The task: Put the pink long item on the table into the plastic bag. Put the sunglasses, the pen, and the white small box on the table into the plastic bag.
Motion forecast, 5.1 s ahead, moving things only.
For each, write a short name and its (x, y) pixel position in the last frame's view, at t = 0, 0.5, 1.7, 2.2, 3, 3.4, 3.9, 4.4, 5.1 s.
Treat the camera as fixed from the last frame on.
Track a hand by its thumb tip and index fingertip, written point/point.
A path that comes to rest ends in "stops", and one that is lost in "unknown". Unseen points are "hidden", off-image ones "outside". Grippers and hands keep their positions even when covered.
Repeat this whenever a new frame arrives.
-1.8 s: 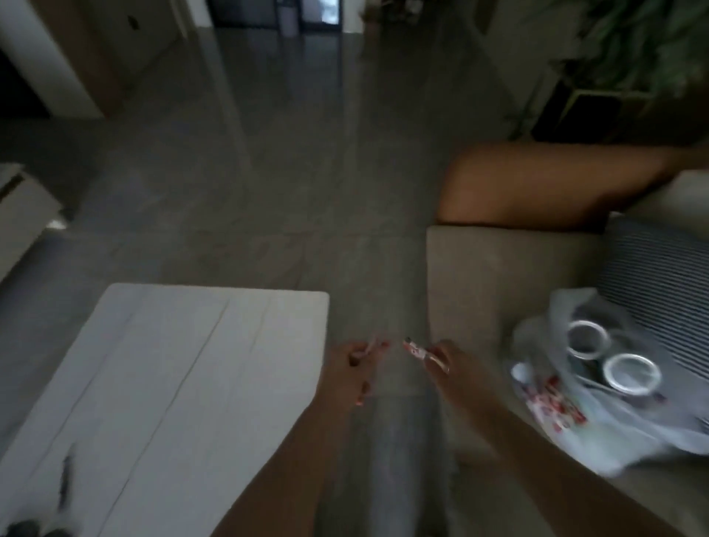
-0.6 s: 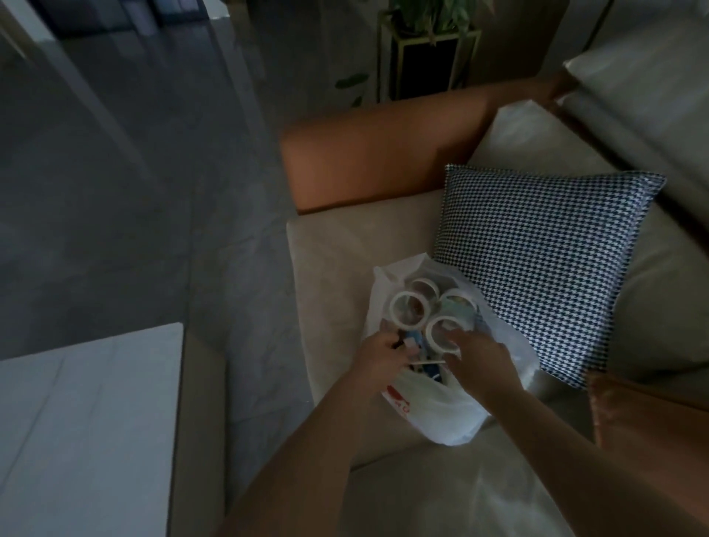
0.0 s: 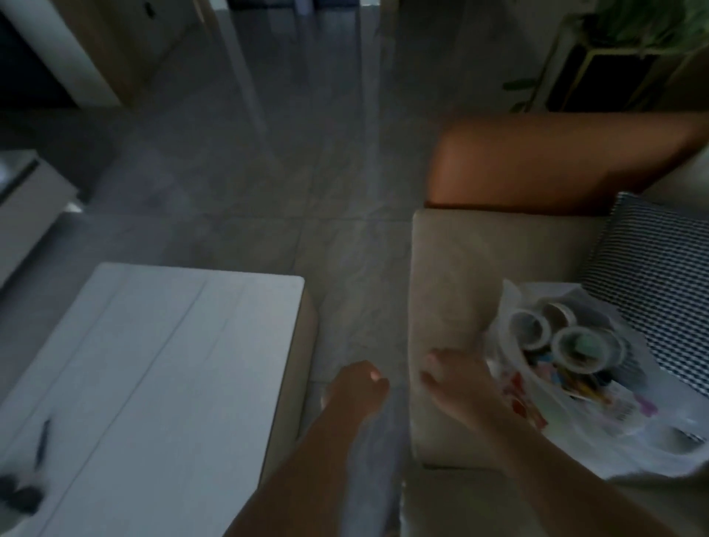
black sunglasses: (18, 495) (18, 495) (18, 495) (18, 495) (11, 497) outside outside (26, 413) (258, 388)
pen: (43, 443) (43, 443) (43, 443) (39, 436) (4, 485) (2, 504) outside (22, 396) (262, 360)
small white box: hidden outside outside outside outside outside outside outside (98, 410)
left hand: (384, 376)/(377, 376) (199, 412)/(200, 419) outside outside outside outside outside outside (135, 422)/(129, 385)
right hand: (421, 365)/(426, 358) (224, 392)/(235, 376) outside (39, 457)/(13, 466) outside/(4, 481) outside/(3, 493) outside outside (221, 411)/(245, 377)

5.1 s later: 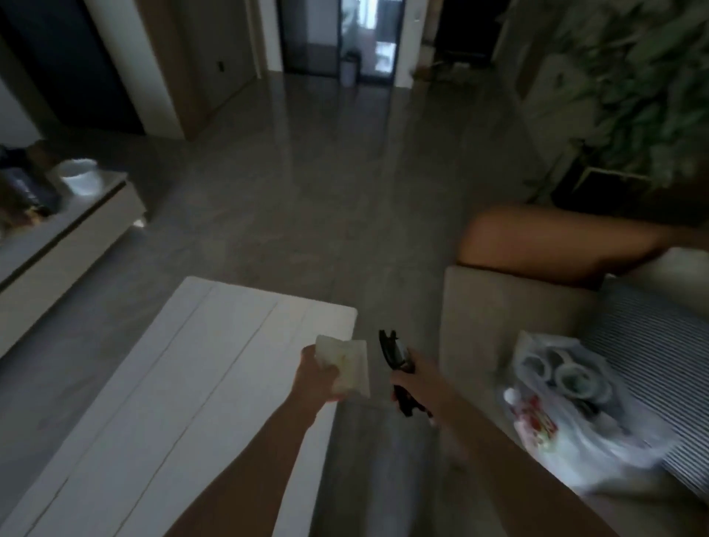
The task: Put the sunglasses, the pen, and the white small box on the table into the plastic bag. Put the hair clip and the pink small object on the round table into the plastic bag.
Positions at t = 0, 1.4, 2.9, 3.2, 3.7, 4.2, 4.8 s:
black sunglasses: (399, 371) (648, 414) hidden hidden hidden hidden hidden
small white box: (343, 364) (621, 375) (594, 426) hidden hidden hidden hidden
left hand: (350, 376)/(340, 357) (593, 385)/(597, 382) (403, 499)/(395, 484) outside outside outside outside
right hand: (393, 377)/(396, 362) (635, 408)/(646, 410) (437, 472)/(430, 454) outside outside outside outside

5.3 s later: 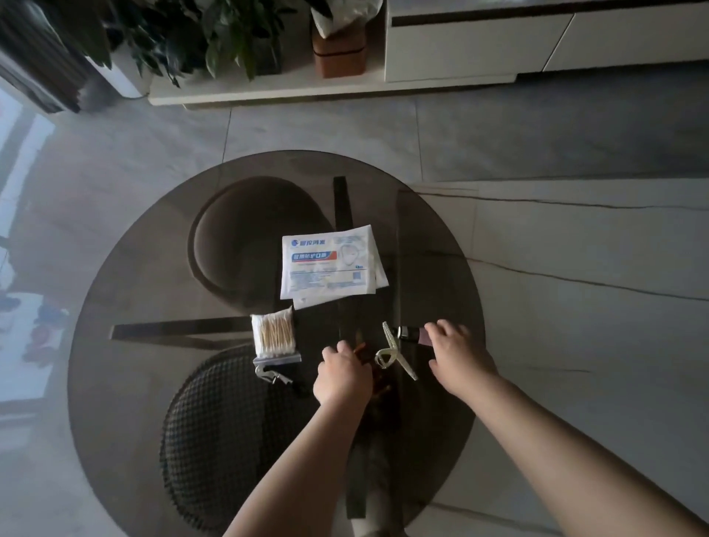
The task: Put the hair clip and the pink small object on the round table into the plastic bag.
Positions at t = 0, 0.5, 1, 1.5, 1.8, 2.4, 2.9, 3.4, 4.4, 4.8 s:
brown hair claw clip: (367, 368) (369, 371) (361, 365) (295, 366) (282, 371) (292, 387) (370, 416) (536, 472) hidden hidden
gold metal hair clip: (394, 352) (394, 352) (388, 350) (372, 355) (364, 360) (373, 363) (444, 415) outside hidden hidden
small pink bottle with dark cap: (421, 335) (415, 335) (409, 346) (385, 354) (372, 356) (388, 356) (476, 412) outside hidden hidden
black strap with metal clasp: (275, 376) (275, 376) (275, 376) (266, 370) (273, 372) (291, 380) (370, 406) (592, 490) hidden hidden
left hand: (364, 361)/(348, 349) (369, 369)/(343, 353) (361, 372)/(340, 361) (288, 375)/(283, 368) (302, 375)/(265, 381) (306, 397)/(282, 400) (400, 463)/(369, 436) outside unknown
right hand: (430, 354)/(426, 325) (423, 345)/(419, 319) (404, 354)/(410, 338) (370, 363)/(385, 349) (365, 367)/(372, 344) (383, 366)/(391, 367) (462, 435)/(465, 416) outside unknown

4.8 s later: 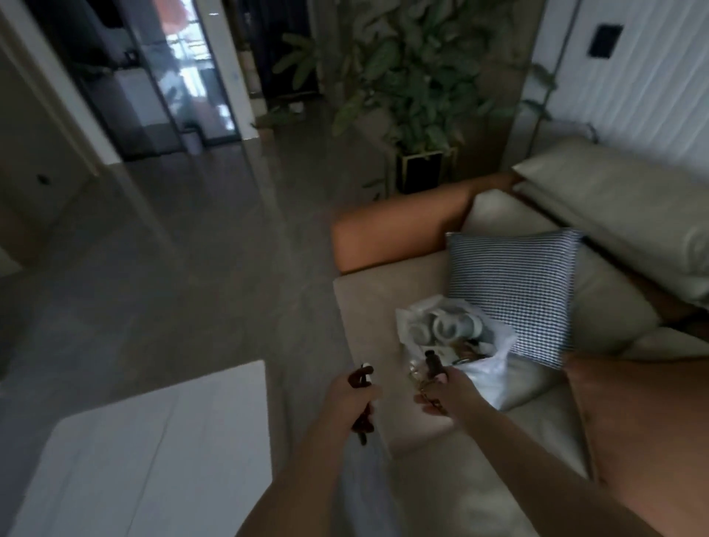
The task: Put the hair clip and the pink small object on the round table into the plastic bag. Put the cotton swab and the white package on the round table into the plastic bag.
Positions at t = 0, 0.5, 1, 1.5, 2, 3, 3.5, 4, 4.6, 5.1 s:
brown hair claw clip: (360, 383) (414, 331) (449, 335) (470, 337) stops
gold metal hair clip: (418, 372) (463, 336) (469, 332) hidden hidden hidden hidden hidden hidden hidden
small pink bottle with dark cap: (435, 368) (478, 325) (485, 319) (485, 323) (486, 328) hidden hidden hidden hidden hidden
black strap with metal clasp: (367, 373) (422, 323) hidden hidden hidden hidden hidden hidden hidden hidden
left hand: (378, 395)/(373, 393) (436, 327)/(427, 330) (470, 330)/(457, 331) (457, 335)/(450, 331) (426, 344)/(420, 343) outside outside unknown
right hand: (425, 390)/(422, 380) (468, 337)/(467, 330) (473, 333)/(474, 334) (468, 332)/(469, 336) (440, 343)/(433, 345) outside outside unknown

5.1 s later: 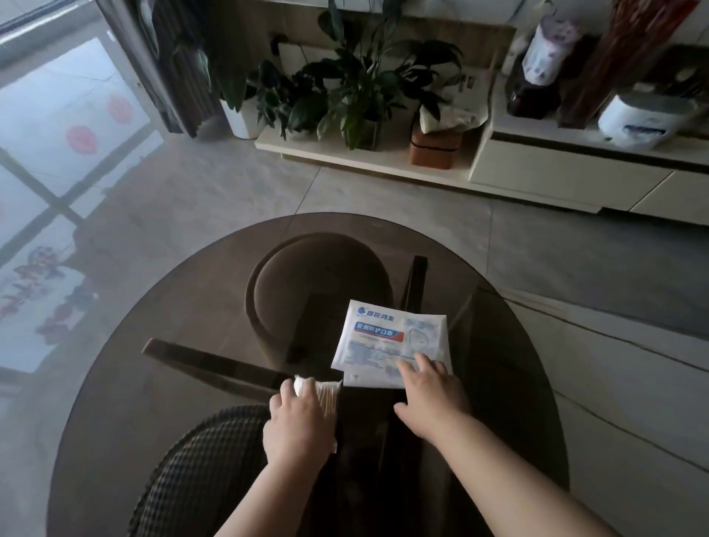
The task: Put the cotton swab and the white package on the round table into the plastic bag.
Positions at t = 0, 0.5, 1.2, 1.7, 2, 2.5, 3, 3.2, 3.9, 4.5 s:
bag of cotton swabs: (321, 403) (325, 412) (343, 420) (429, 532) outside hidden hidden hidden hidden hidden
white face mask packages: (392, 344) (392, 346) (401, 367) (545, 508) outside hidden hidden hidden hidden hidden
left hand: (331, 410)/(309, 369) (330, 393)/(316, 359) (345, 405)/(311, 400) (474, 535)/(409, 532) outside unknown
right hand: (395, 396)/(396, 354) (383, 385)/(387, 342) (414, 379)/(409, 367) outside unknown

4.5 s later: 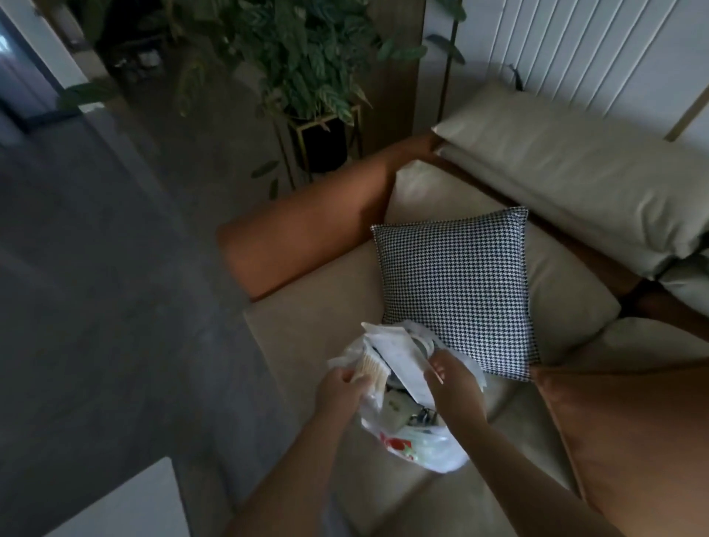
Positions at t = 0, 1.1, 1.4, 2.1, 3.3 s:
bag of cotton swabs: (373, 373) (409, 397) (418, 406) (418, 406) (423, 403)
white face mask packages: (403, 360) (431, 365) (442, 377) stops
white plastic bag: (412, 399) (412, 399) (412, 399) (416, 391) (420, 382)
left hand: (368, 380)/(365, 381) (403, 365)/(393, 358) (358, 360)/(346, 341) (390, 329)/(387, 346) (395, 310)/(389, 314)
right hand: (427, 369)/(426, 363) (412, 367)/(425, 359) (446, 373)/(458, 353) (467, 385)/(469, 369) (481, 362)/(472, 349)

